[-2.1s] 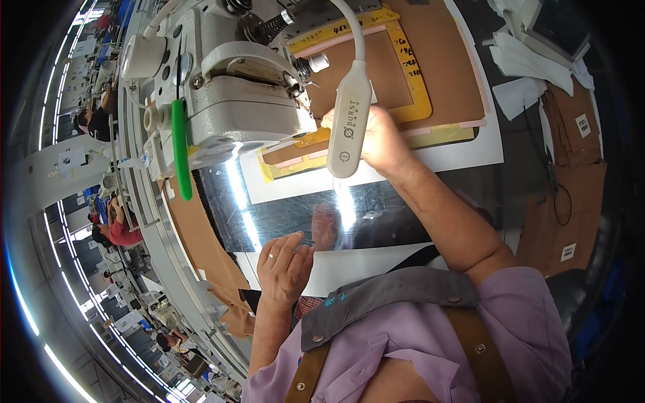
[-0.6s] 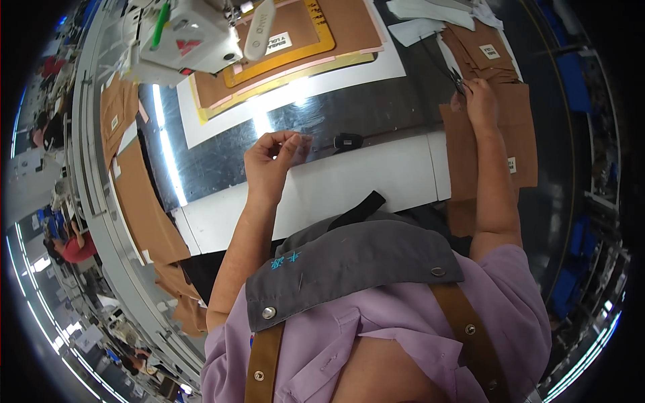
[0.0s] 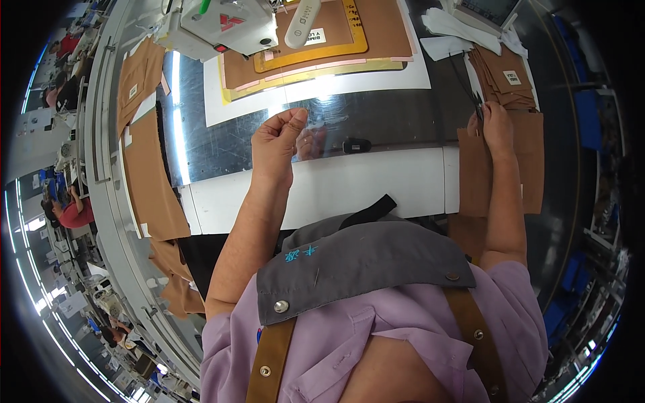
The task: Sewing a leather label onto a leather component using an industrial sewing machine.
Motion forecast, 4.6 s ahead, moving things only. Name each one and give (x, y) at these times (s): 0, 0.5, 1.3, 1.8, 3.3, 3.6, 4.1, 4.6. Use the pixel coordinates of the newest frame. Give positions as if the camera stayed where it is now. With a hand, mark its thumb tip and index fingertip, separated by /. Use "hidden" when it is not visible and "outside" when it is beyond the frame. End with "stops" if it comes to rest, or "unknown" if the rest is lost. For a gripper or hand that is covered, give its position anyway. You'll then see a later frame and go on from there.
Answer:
black thread snips: (478, 106) (476, 91) (338, 95) (346, 77) (398, 98) (394, 97) (391, 88) (362, 77)
thin brown sewing thread: hidden (308, 95) (328, 85) (335, 89) (283, 59) (306, 67) (298, 64) (293, 74)
left hand: (302, 111)/(304, 112) (295, 104)/(299, 103) (317, 92)/(321, 92) (324, 96)/(328, 95) (303, 165)/(304, 151) (315, 144)/(330, 133) (307, 97)/(310, 93) (292, 88)/(294, 80)
right hand: (484, 109)/(486, 107) (481, 87)/(473, 82) (341, 105)/(332, 109) (350, 84)/(339, 97) (389, 104)/(393, 102) (388, 105)/(393, 103) (385, 103)/(388, 90) (299, 89)/(295, 84)

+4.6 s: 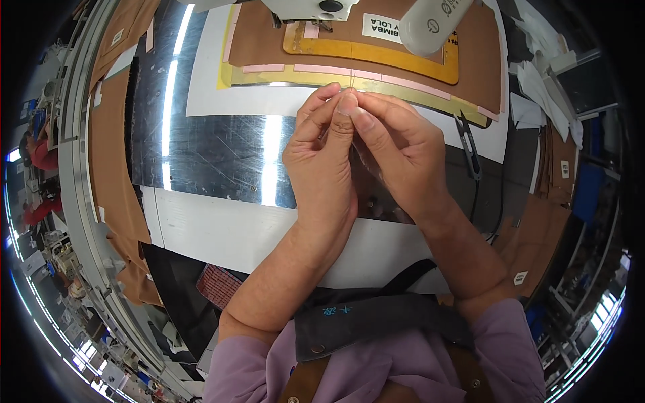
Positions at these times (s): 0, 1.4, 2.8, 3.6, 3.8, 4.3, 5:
thin brown sewing thread: (352, 81) (349, 98) (357, 45) (360, 57) (362, 73) (360, 76) (357, 80)
left hand: (342, 104)/(345, 88) (344, 74)/(347, 68) (381, 113)/(379, 81) (379, 109)/(376, 82) (328, 67)/(323, 53) (327, 30)/(315, 24) (321, 23)/(316, 26)
right hand: (358, 117)/(349, 101) (351, 79)/(354, 93) (354, 10)/(357, 18) (350, 12)/(351, 16) (344, 13)/(348, 17) (339, 21)/(342, 20) (337, 15)/outside

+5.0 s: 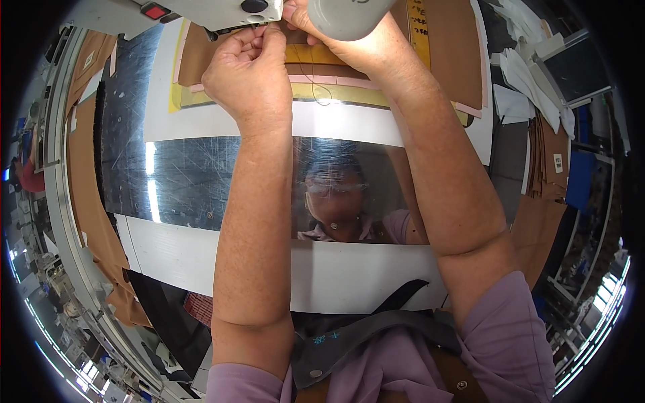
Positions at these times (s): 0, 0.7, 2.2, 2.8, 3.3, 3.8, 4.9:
thin brown sewing thread: (315, 86) (303, 160) (321, 57) (310, 41) (307, 37) (296, 32) (291, 32)
left hand: (273, 26)/(269, 30) (313, 231)/(313, 228) (301, 56)/(295, 52) (293, 40)/(286, 38) (299, 41)/(291, 39) (288, 41)/(284, 41) (283, 41)/(279, 43)
right hand: (283, 15)/outside (280, 116)/(312, 116) (331, 64)/(340, 60) (315, 49)/(315, 32) (313, 40)/(308, 29) (307, 35)/(310, 28) (302, 29)/(310, 27)

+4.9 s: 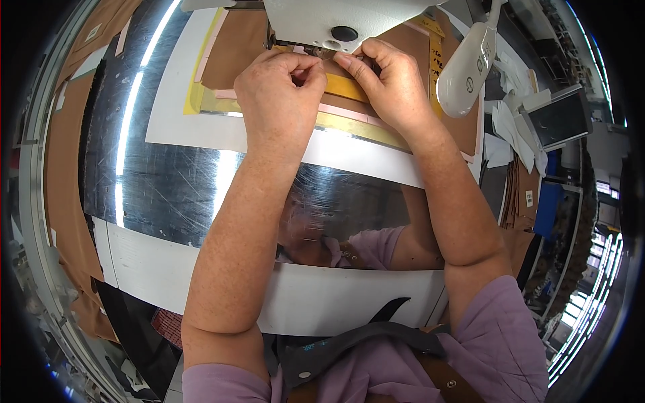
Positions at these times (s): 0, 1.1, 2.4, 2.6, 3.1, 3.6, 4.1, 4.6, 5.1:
right hand: (340, 60)/(343, 59) (342, 65)/(344, 62) (339, 65)/(343, 63) (338, 66)/(343, 65) (338, 66)/(342, 65) (338, 68)/(344, 66) (326, 68)/(339, 63) (324, 65)/(338, 63) (327, 60)/(337, 54)

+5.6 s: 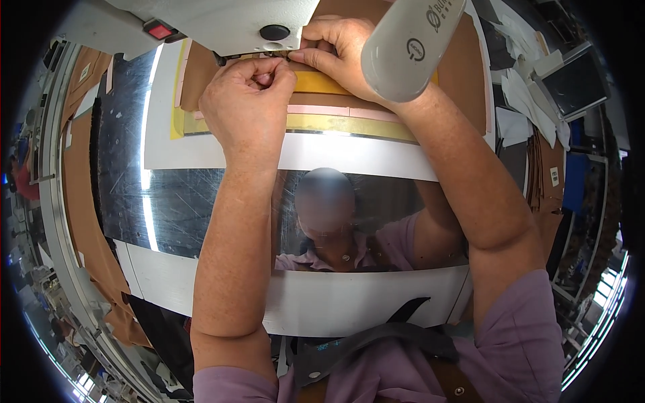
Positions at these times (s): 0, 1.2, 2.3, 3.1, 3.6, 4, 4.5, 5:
thin brown sewing thread: (286, 58) (285, 57) (296, 64) (331, 99) (312, 109) (312, 54) (318, 55) (298, 54)
left hand: (283, 69)/(276, 67) (280, 67)/(273, 63) (274, 77)/(269, 69) (359, 113)/(345, 85) (304, 115)/(299, 111) (284, 100)/(273, 77) (300, 105)/(284, 68) (288, 103)/(269, 74)
right hand: (294, 53)/(298, 47) (292, 48)/(295, 42) outside (344, 91)/(337, 64) (319, 113)/(321, 112) (304, 49)/(313, 55) (303, 47)/(309, 48) (289, 55)/(308, 56)

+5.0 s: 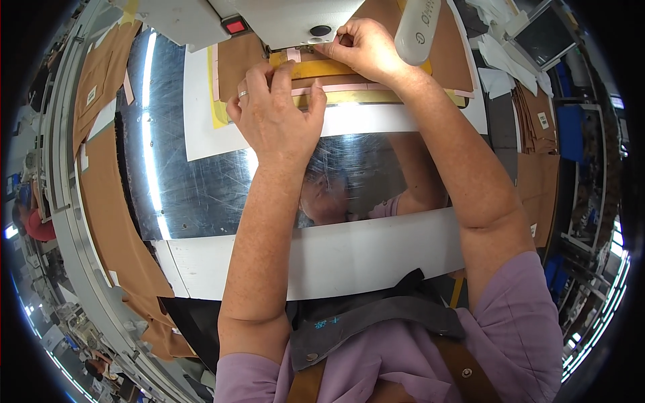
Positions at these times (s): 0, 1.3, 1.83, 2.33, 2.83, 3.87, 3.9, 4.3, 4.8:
black thread snips: hidden hidden hidden hidden hidden (405, 94) (394, 89) (339, 55) (335, 55)
left hand: (312, 88)/(291, 67) (300, 89)/(284, 70) (300, 87)/(282, 70) (301, 86)/(283, 71) (300, 86)/(282, 69) (291, 88)/(268, 66) (289, 91)/(265, 68) (262, 133)/(234, 110) (268, 133)/(241, 108)
right hand: (308, 49)/(320, 49) (314, 50)/(326, 46) (320, 54)/(331, 47) (319, 53)/(329, 45) (338, 58)/(340, 35) (413, 92)/(409, 85) (401, 87)/(398, 79) (334, 62)/(341, 53) (331, 59)/(338, 52)

